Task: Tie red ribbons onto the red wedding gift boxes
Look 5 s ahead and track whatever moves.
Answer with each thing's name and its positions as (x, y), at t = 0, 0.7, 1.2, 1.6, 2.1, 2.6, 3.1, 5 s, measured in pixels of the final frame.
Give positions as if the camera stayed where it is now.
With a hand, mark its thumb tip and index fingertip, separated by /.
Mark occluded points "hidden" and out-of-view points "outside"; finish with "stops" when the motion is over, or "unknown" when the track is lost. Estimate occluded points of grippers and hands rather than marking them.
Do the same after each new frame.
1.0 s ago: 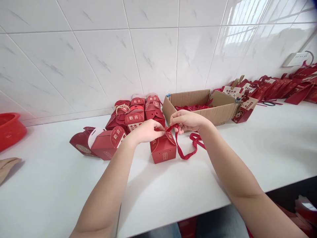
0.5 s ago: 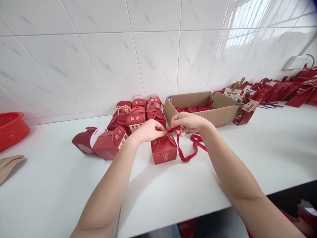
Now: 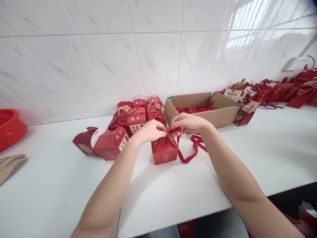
red satin ribbon: (182, 157) (181, 145) (186, 118) (206, 138) (180, 143) (179, 143) (180, 142) (147, 122)
left hand: (166, 135)/(168, 135) (161, 114)/(160, 118) (163, 141)/(152, 142) (164, 139)/(156, 136) (158, 136)/(157, 133) (159, 135)/(157, 132) (160, 134)/(157, 133) (100, 91)/(102, 94)
right hand: (173, 129)/(176, 130) (167, 119)/(165, 124) (209, 91)/(207, 101) (205, 98)/(205, 107) (164, 134)/(174, 134) (165, 131)/(172, 135) (163, 131)/(168, 134) unknown

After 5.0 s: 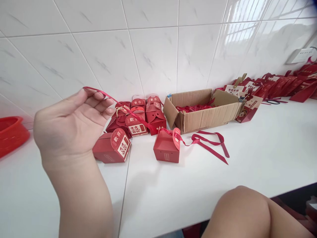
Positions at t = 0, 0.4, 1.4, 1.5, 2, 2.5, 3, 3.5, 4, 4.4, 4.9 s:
red satin ribbon: (145, 124) (146, 125) (144, 126) (144, 126) (145, 123) (154, 131) (151, 131) (150, 126) (159, 123) (183, 108) (177, 106)
left hand: (90, 92)/(92, 96) (95, 92)/(96, 95) (80, 91)/(85, 91) (75, 91)/(81, 90) (75, 89)/(56, 87) (97, 110)/(55, 88) (78, 96)/(46, 92) (99, 93)/(91, 85) (135, 70)/(127, 64) (142, 62)/(140, 58) (145, 60)/(140, 57)

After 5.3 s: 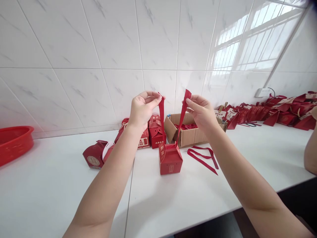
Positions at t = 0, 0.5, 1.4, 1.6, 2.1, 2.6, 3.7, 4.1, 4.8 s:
red satin ribbon: (180, 123) (181, 125) (182, 123) (181, 124) (180, 123) (180, 125) (165, 125) (166, 122) (180, 142)
left hand: (164, 98)/(160, 98) (167, 108)/(165, 101) (165, 104)/(163, 102) (165, 100)/(162, 97) (164, 98)/(160, 100) (164, 97)/(162, 99) (177, 103)/(173, 103) (171, 107)/(168, 108) (162, 116)/(165, 118)
right hand: (186, 101)/(187, 101) (186, 104)/(189, 103) (186, 101)/(187, 102) (185, 102)/(185, 103) (184, 101)/(185, 102) (183, 101)/(185, 103) (170, 109)/(168, 110) (171, 108)/(172, 112) (172, 125)/(170, 124)

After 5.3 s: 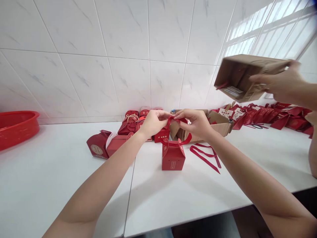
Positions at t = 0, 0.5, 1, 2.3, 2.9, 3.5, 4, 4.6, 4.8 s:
red wedding gift box: (173, 156) (173, 156) (173, 156) (173, 156) (180, 156) stops
red satin ribbon: (169, 123) (174, 122) (174, 142) (180, 148) stops
left hand: (174, 121)/(175, 118) (159, 117)/(162, 117) (133, 134)/(135, 135) (163, 148)/(164, 141) (179, 152)/(178, 146) (174, 145)/(171, 145) (173, 145)/(170, 147) (170, 146)/(168, 148) (170, 146)/(168, 148)
right hand: (179, 122)/(174, 122) (191, 123)/(190, 121) (212, 144)/(211, 144) (204, 145)/(201, 137) (183, 154)/(179, 142) (187, 145)/(185, 140) (186, 147)/(193, 153) stops

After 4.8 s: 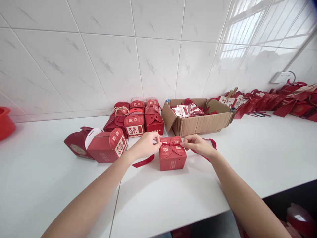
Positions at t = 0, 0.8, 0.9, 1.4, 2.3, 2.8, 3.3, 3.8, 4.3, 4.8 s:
red satin ribbon: (171, 144) (181, 142) (181, 142) (182, 145) (180, 139) (180, 141) (177, 142) (173, 141) (170, 141) (178, 135)
left hand: (161, 143)/(159, 146) (160, 146)/(175, 149) (160, 146)/(175, 148) (160, 146)/(174, 149) (180, 139)/(177, 139) (179, 135)/(178, 139) (177, 134)/(177, 136) (164, 141)/(156, 147) (163, 142)/(155, 147) (183, 122)/(186, 123)
right hand: (181, 144)/(189, 149) (191, 143)/(187, 144) (190, 144)/(186, 144) (190, 147)/(186, 144) (185, 142)/(179, 141) (180, 139)/(175, 137) (177, 140)/(176, 144) (176, 141)/(174, 145) (174, 140)/(174, 143) (172, 143)/(173, 150)

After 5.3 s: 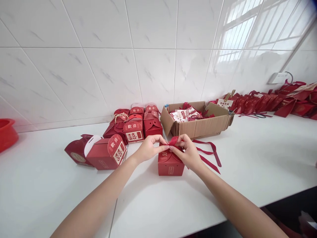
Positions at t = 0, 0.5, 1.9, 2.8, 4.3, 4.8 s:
red satin ribbon: (172, 143) (171, 144) (168, 146) (172, 152) (170, 155) (170, 155)
left hand: (170, 146)/(166, 147) (172, 149)/(167, 146) (169, 146)/(166, 143) (167, 150)/(170, 151) stops
right hand: (170, 146)/(177, 145) (171, 146)/(175, 140) (170, 147)/(169, 153) (186, 152)/(187, 155) (177, 151)/(180, 151) (175, 151)/(179, 155)

